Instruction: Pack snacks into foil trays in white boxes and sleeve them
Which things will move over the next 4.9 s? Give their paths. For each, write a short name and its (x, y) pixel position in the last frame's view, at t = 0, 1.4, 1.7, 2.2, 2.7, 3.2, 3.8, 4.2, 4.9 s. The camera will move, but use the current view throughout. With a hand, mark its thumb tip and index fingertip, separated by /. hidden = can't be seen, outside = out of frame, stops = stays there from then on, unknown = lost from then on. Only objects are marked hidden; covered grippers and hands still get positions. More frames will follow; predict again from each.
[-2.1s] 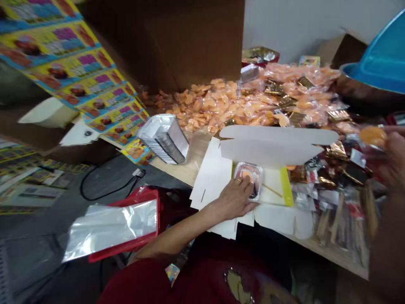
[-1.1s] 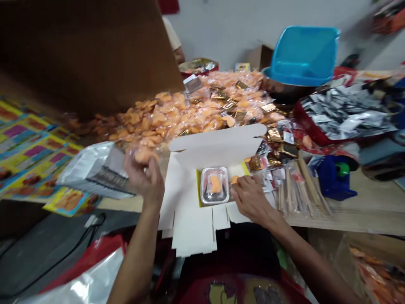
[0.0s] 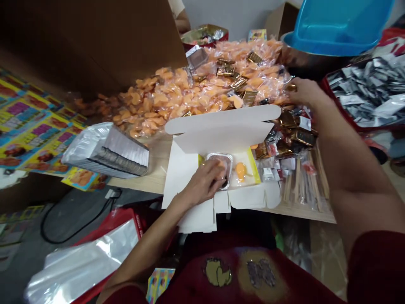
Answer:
printed yellow snack box with white inside: (227, 152) (227, 156) (229, 176) (228, 172) (228, 160) (226, 162) (228, 160) (230, 161) (238, 163)
gold foil sachet: (290, 87) (243, 170) hidden hidden hidden hidden hidden hidden hidden
left hand: (224, 179)/(227, 167) (195, 152)/(199, 151) (206, 193)/(209, 167) (210, 185)/(204, 164) (208, 166)/(203, 148) (190, 150)/(191, 149) (199, 159)/(202, 145) (209, 167)/(221, 156) (243, 172)/(249, 163)
right hand: (280, 89)/(285, 90) (260, 142)/(257, 133) (256, 178)/(249, 158) (263, 165)/(261, 146) (264, 142)/(269, 153) (261, 166)/(253, 153) (259, 168)/(247, 151) (255, 167)/(241, 156) (367, 178)/(359, 179)

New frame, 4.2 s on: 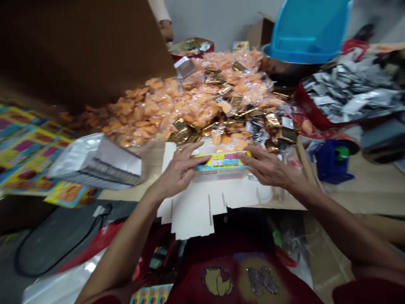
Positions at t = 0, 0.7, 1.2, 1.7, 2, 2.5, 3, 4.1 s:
printed yellow snack box with white inside: (221, 162) (230, 163) (229, 165) (228, 170) (227, 176) (230, 171) (225, 166) (229, 171)
left hand: (202, 170)/(213, 158) (234, 171)/(239, 163) (234, 172)/(239, 164) (236, 176)/(238, 171) (237, 183)/(239, 178) (242, 176)/(242, 173) (245, 168)/(247, 159) (205, 183)/(209, 174)
right hand: (245, 165)/(232, 157) (341, 166)/(335, 167) (332, 178)/(344, 189) (262, 184)/(254, 175) (244, 178)/(253, 152) (246, 180)/(262, 154) (333, 170)/(329, 161) (294, 192)/(292, 190)

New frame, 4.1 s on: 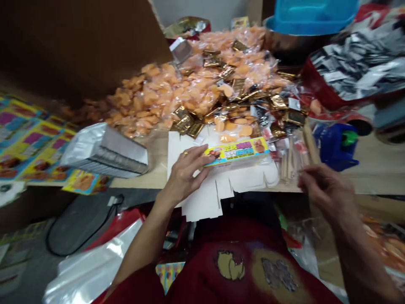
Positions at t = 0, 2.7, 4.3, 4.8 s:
white folding box with yellow printed outside: (215, 183) (215, 183) (222, 130) (190, 158)
left hand: (209, 168)/(213, 158) (126, 196)/(113, 191) (175, 158)/(171, 151) unknown
right hand: (302, 175)/(300, 173) (245, 169)/(244, 161) (262, 128)/(240, 121) (210, 149)/(208, 129)

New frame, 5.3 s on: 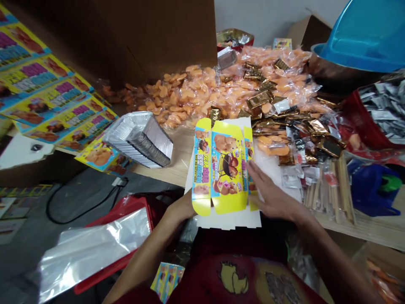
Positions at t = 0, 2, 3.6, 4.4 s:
white folding box with yellow printed outside: (223, 167) (267, 150) (255, 149) (267, 147)
left hand: (220, 204)/(225, 195) (228, 184)/(230, 183) (223, 170)/(219, 154) (240, 180)/(229, 175)
right hand: (245, 193)/(243, 165) (315, 199)/(350, 179) (261, 196)/(258, 202) (237, 182)/(224, 178)

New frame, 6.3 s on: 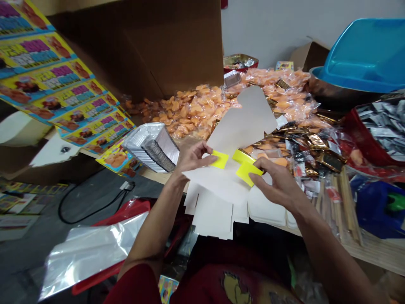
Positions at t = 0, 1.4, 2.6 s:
white folding box with yellow printed outside: (235, 152) (241, 163) (247, 158)
left hand: (218, 160)/(215, 154) (222, 169)/(219, 166) (227, 165)/(217, 149)
right hand: (251, 174)/(253, 177) (263, 176)/(269, 148) (354, 200)/(358, 199)

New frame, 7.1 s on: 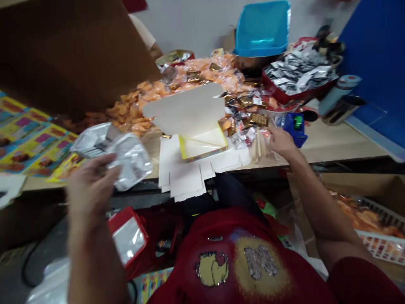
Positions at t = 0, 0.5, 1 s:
wooden stick in clear wrapper: hidden (277, 109) (219, 144)
right hand: (271, 139)/(266, 133) (273, 126)/(268, 121) (243, 120)/(242, 116)

